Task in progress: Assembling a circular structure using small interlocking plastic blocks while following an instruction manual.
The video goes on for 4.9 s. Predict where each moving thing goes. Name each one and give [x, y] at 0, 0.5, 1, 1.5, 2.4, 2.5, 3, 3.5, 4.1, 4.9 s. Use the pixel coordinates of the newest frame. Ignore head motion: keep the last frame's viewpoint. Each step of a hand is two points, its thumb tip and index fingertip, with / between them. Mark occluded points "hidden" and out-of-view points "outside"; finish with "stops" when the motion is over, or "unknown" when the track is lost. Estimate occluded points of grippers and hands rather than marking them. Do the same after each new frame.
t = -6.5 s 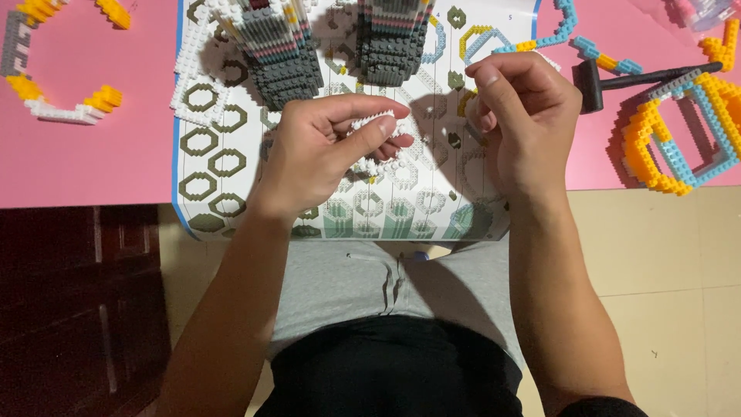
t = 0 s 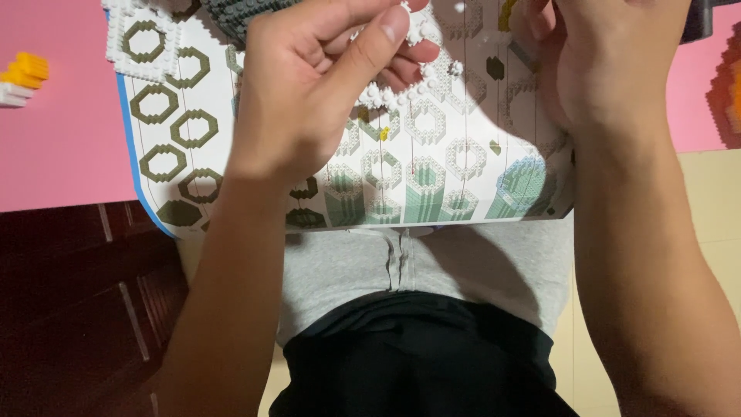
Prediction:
white interlocking block ring: [388, 56] [388, 55] [387, 58] [389, 62] [411, 66] [413, 67] [409, 75] [396, 73] [397, 92] [388, 92]
left hand: [400, 28]/[423, 7] [402, 28]/[425, 2] [385, 19]/outside [385, 18]/[426, 5] [422, 38]/[425, 47] [423, 35]/[426, 49] [402, 29]/[403, 51] [416, 38]/[428, 26] [422, 49]/[419, 60] [412, 54]/[418, 53]
right hand: outside/[581, 10] outside/[581, 6] outside outside [433, 49]/[437, 43] [432, 51]/[435, 45] [435, 65]/[444, 61] [428, 49]/[439, 31] [426, 66]/[442, 61] [419, 60]/[438, 56]

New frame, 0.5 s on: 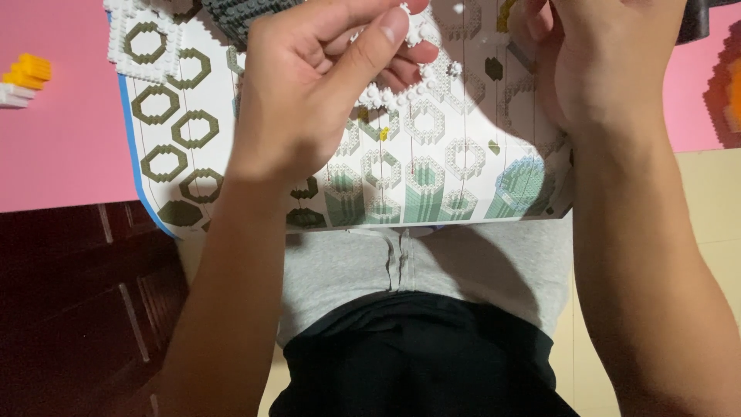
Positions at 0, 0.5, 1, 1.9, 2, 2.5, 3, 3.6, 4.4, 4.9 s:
white interlocking block ring: [388, 56] [387, 58] [389, 62] [411, 66] [412, 67] [409, 75] [396, 73] [397, 92] [388, 92] [397, 86]
left hand: [402, 28]/[425, 2] [385, 20]/outside [385, 18]/[426, 6] [422, 38]/[425, 48] [423, 35]/[425, 49] [402, 29]/[402, 51] [416, 38]/[427, 26] [422, 49]/[419, 60] [412, 54]/[418, 53] [417, 46]/[423, 39]
right hand: outside/[579, 7] outside outside [433, 49]/[436, 44] [432, 51]/[435, 46] [434, 65]/[443, 61] [427, 49]/[439, 32] [425, 67]/[441, 61] [419, 60]/[438, 56] [427, 56]/[434, 48]

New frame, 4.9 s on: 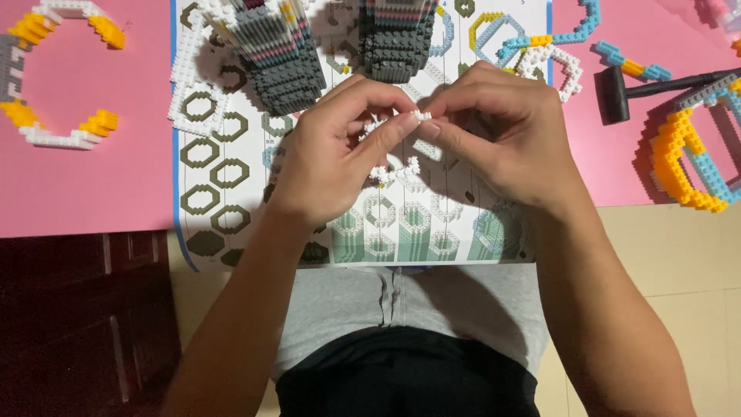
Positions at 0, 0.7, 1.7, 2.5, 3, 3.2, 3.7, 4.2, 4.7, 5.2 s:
left hand: [411, 119]/[416, 114] [408, 116]/[415, 108] [416, 117]/[412, 120] [416, 112]/[417, 100] [410, 133]/[423, 99] [406, 130]/[415, 95] stops
right hand: [418, 125]/[424, 120] [422, 117]/[429, 115] [421, 125]/[425, 126] [443, 95]/[443, 102] [427, 114]/[427, 112] [430, 113]/[429, 115] [422, 124]/[427, 121] [421, 124]/[426, 123] [422, 126]/[429, 128] [421, 125]/[429, 129]

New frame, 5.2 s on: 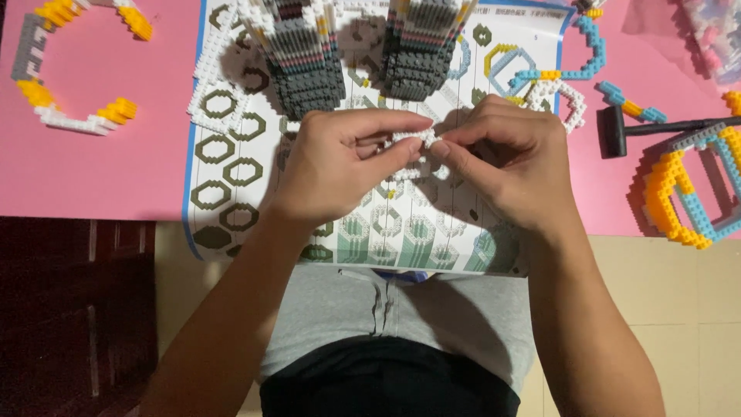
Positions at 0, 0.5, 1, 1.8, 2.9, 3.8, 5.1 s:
white interlocking block ring: [412, 154] [414, 154] [415, 153] [411, 157] [397, 159] [407, 154] [401, 153]
left hand: [415, 148]/[426, 119] [417, 148]/[427, 120] [421, 150]/[429, 113] [421, 150]/[424, 138] [416, 142]/[415, 140] [416, 133]/[415, 129] [414, 136]/[421, 131]
right hand: [433, 144]/[440, 149] [431, 142]/[439, 147] [427, 145]/[434, 145] [437, 138]/[438, 130] [464, 110]/[483, 125] [461, 108]/[493, 135] [477, 101]/[511, 152]

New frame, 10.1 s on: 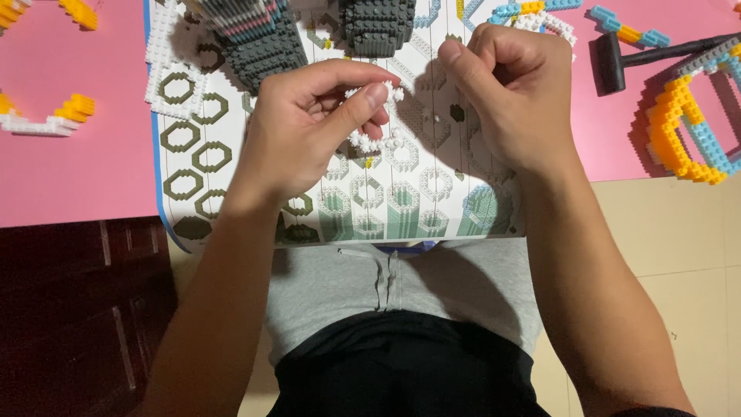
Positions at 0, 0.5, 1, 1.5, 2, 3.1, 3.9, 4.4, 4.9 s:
white interlocking block ring: [372, 117] [372, 116] [372, 116] [372, 116] [369, 117] [396, 104] [474, 50] [418, 52] [368, 54]
left hand: [382, 97]/[393, 81] [382, 97]/[393, 80] [382, 96]/[393, 81] [382, 95]/[393, 82] [382, 96]/[394, 78] [390, 107]/[400, 64] [369, 72]/[384, 108] [326, 49]/[387, 71] [350, 49]/[358, 68]
right hand: [447, 43]/[489, 98] [446, 44]/[491, 99] [447, 45]/[491, 98] [447, 44]/[490, 97] [452, 39]/[488, 97] [417, 68]/[418, 75] [508, 11]/[499, 33] unknown

